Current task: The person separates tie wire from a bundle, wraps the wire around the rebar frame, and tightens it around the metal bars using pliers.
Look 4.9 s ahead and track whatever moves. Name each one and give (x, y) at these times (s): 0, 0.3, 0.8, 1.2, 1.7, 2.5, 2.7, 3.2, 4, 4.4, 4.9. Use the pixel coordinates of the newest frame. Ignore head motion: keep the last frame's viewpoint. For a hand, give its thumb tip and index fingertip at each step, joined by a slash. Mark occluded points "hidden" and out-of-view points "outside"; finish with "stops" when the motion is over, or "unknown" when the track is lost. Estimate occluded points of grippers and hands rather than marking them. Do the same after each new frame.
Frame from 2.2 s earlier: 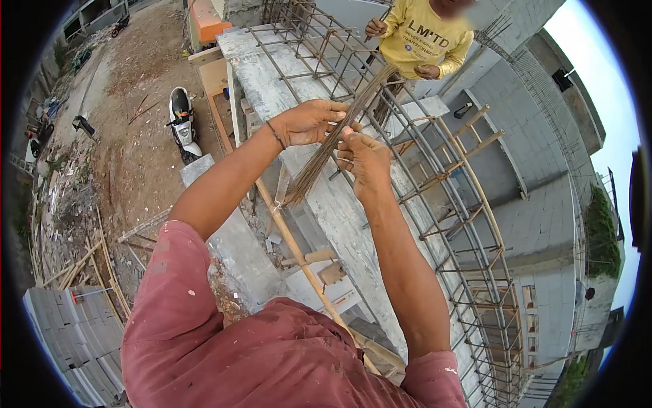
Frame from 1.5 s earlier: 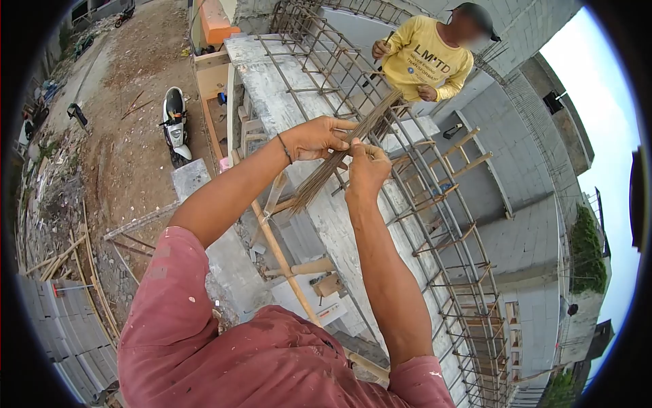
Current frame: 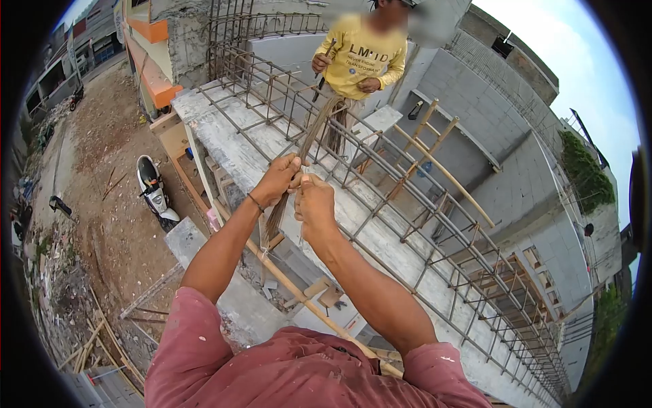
bundle of tie wire: (309, 140) (326, 132) (326, 126) (312, 123) (327, 101) (348, 126) (342, 124) (327, 117) (317, 123) (328, 123) hidden
thin tie wire strands: (303, 219) (317, 233) (323, 214) (304, 209) (333, 192) (365, 246) (378, 249) (386, 269) outside outside (510, 407)
left hand: (300, 159)/(307, 167) (307, 161)/(315, 168) (292, 138)/(312, 149) (328, 91)/(322, 113) (334, 58)/(355, 75) (351, 76)/(350, 81) (340, 72)/(339, 77) (324, 66)/(326, 71) (331, 101)/(327, 90) (357, 85)/(357, 73) (526, 398)/(514, 397)
right hand: (308, 175)/(297, 185) (317, 197)/(307, 208) (320, 165)/(308, 173) (311, 156)/(299, 162) (321, 149)/(306, 156) (373, 208)/(363, 218) (382, 253)/(370, 264) outside unknown

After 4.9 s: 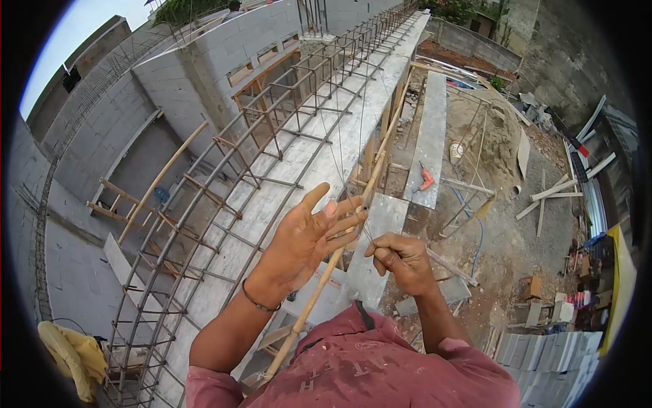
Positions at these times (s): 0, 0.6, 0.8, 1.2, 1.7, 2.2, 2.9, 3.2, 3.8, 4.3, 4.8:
thin tie wire strands: (354, 199) (418, 155) (430, 153) (446, 154) (448, 107) (430, 58) (432, 35) (424, 25) (363, 33) (351, 34) (353, 45)
left hand: (327, 197)/(337, 188) (426, 113)/(433, 113) (433, 106)/(435, 109) (451, 102)/(454, 109) (454, 60)/(459, 65) (421, 21)/(427, 22) (400, 0)/(406, 1) outside (287, 0)/(285, 1) (255, 29)/(255, 26) (244, 35)/(246, 31)
right hand: (378, 249)/(369, 252) (408, 229)/(405, 236) (436, 216)/(431, 225) (466, 211)/(458, 217) (443, 185)/(439, 182) (442, 114)/(442, 118) (465, 85)/(462, 86) (462, 82)/(462, 84) (420, 72)/(418, 73) (420, 52)/(419, 55) (423, 72)/(421, 70)

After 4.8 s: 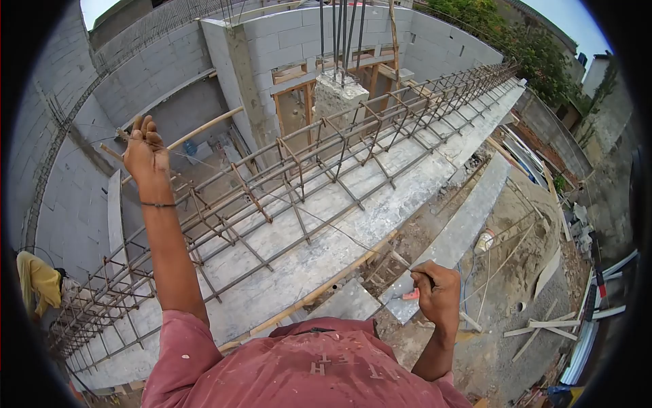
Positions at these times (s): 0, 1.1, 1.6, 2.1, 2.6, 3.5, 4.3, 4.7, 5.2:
thin tie wire strands: (275, 197) (279, 215) (232, 191) (228, 209) (208, 225) (234, 215) (229, 230) (244, 225) (294, 174)
left hand: (132, 130)/(139, 117) (133, 97)/(142, 92) (119, 82)/(137, 70) (104, 76)/(126, 64) (75, 89)/(91, 76) (131, 99)/(153, 92) (124, 89)/(128, 79) (131, 89)/(136, 87) (171, 97)/(180, 101)
right hand: (415, 279)/(412, 274) (391, 301)/(389, 302) (395, 310)/(396, 306) (386, 320)/(385, 314) (382, 328)/(378, 323) (351, 309)/(345, 312) (389, 309)/(384, 304) stops

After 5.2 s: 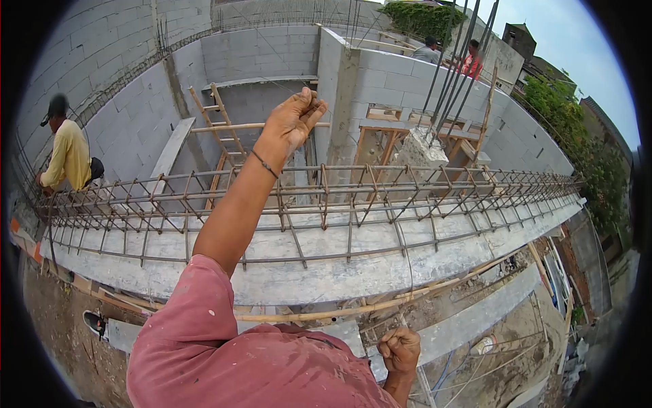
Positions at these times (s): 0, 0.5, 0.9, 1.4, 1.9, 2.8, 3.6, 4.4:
thin tie wire strands: (379, 194) (368, 200) (369, 203) (339, 178) (286, 197) (309, 199) (333, 193) (352, 193)
left hand: (308, 86)/(312, 93) (308, 76)/(309, 78) (308, 77)/(314, 75) (278, 30)/(291, 35) (186, 22)/(210, 13) (216, 14)/(234, 16) (224, 19)/(239, 24) (238, 26)/(254, 32)
right hand: (396, 340)/(393, 337) (404, 334)/(401, 331) (395, 330)/(388, 330) (404, 312)/(402, 313) (377, 324)/(376, 333) (396, 325)/(389, 331) (406, 327)/(400, 327) (432, 338)/(430, 336)

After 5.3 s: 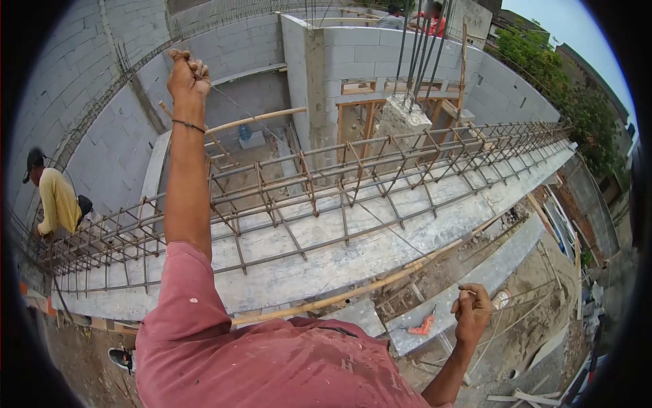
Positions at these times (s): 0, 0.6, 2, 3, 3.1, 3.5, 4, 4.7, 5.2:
thin tie wire strands: (321, 175) (276, 203) (272, 204) (202, 242) (187, 233) (154, 249) (157, 325) (192, 395) (139, 369)
left hand: (169, 49)/(189, 53) (172, 43)/(191, 55) (137, 109)/(154, 111) (91, 154)/(96, 149) (80, 164)/(86, 155) (82, 253)/(87, 227) (129, 365)/(126, 354) outside/(137, 402) (117, 392)/(113, 383)
right hand: (470, 303)/(465, 304) (422, 345)/(420, 347) (467, 305)/(462, 309) (412, 321)/(407, 321) (403, 314)/(399, 315) (295, 300)/(294, 301) (243, 307)/(251, 310) (252, 350)/(254, 351) (186, 337)/(185, 339)

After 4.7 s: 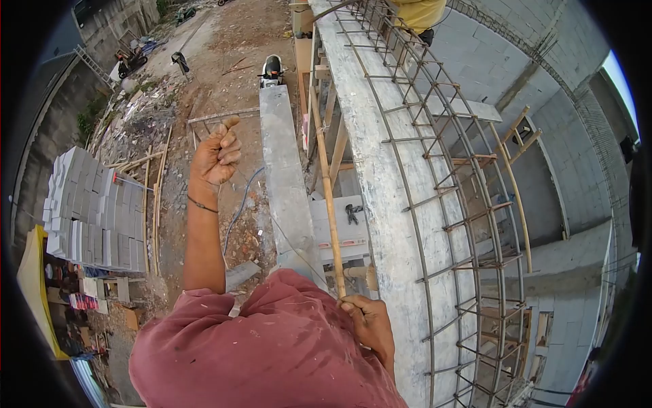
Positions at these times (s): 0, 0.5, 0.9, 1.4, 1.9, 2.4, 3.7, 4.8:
thin tie wire strands: (273, 219) (288, 125) (285, 97) (284, 95) (268, 58) (267, 29) (297, 4) outside
left hand: (224, 125)/(241, 120) (245, 82)/(256, 77) (263, 72)/(270, 71) (268, 103)/(274, 97) (258, 55)/(262, 56) (259, 10)/(259, 12) outside outside
right hand: (343, 306)/(340, 305) (345, 205)/(342, 203) (324, 129)/(323, 130) (315, 92)/(315, 92) (286, 56)/(293, 56) (279, 60)/(277, 63) (298, 24)/(298, 27) (305, 19)/(306, 20)

